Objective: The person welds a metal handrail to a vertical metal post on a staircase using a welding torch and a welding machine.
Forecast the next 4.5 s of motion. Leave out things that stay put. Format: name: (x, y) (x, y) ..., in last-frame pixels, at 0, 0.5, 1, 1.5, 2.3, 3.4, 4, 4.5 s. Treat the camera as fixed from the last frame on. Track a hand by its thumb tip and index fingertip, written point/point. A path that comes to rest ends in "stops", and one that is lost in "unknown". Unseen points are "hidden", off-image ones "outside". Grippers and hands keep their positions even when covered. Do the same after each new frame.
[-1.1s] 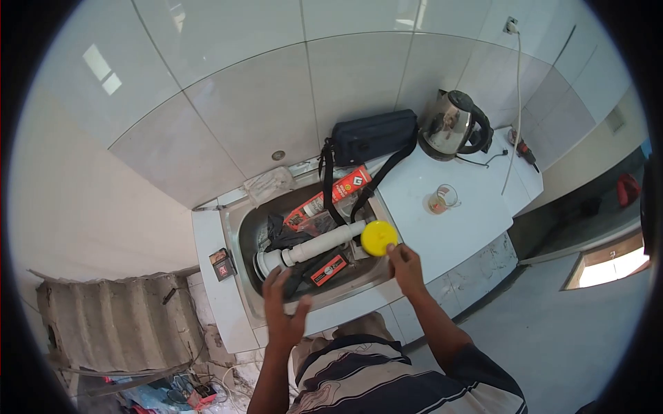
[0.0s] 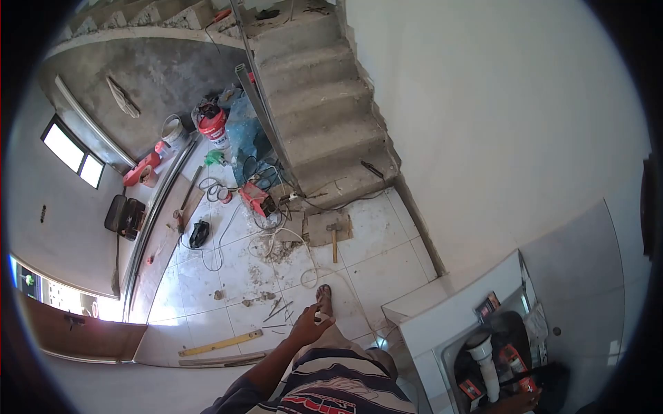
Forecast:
black welding electrode holder: (372, 169) (372, 169) (372, 169) (369, 167) (291, 103) outside (289, 14) (290, 37)
long metal handrail tube: (261, 98) (261, 98) (261, 98) (261, 98) (261, 98) (261, 98) (248, 71) (231, 76)
left hand: (332, 320)/(318, 305) (272, 208)/(265, 201) (310, 230)/(305, 234) (337, 224)/(335, 232) (265, 176)/(271, 175) (264, 28)/(265, 39) (256, 52)/(246, 54) (251, 47)/(249, 51)
right hand: (536, 385)/(536, 388) (465, 260)/(468, 258) (388, 206)/(393, 208) (373, 175)/(376, 166) (283, 108)/(280, 114) outside (288, 13)/(288, 14) (289, 34)/(292, 38)

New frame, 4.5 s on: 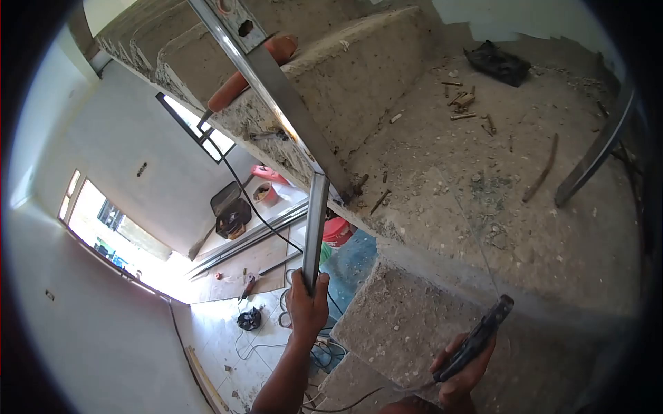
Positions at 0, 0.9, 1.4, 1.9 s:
black welding electrode holder: (474, 339) (437, 327) (425, 319) (421, 323)
right hand: (447, 381)/(489, 322) (407, 367)/(468, 303) (388, 367)/(448, 293) (381, 362)/(439, 292)

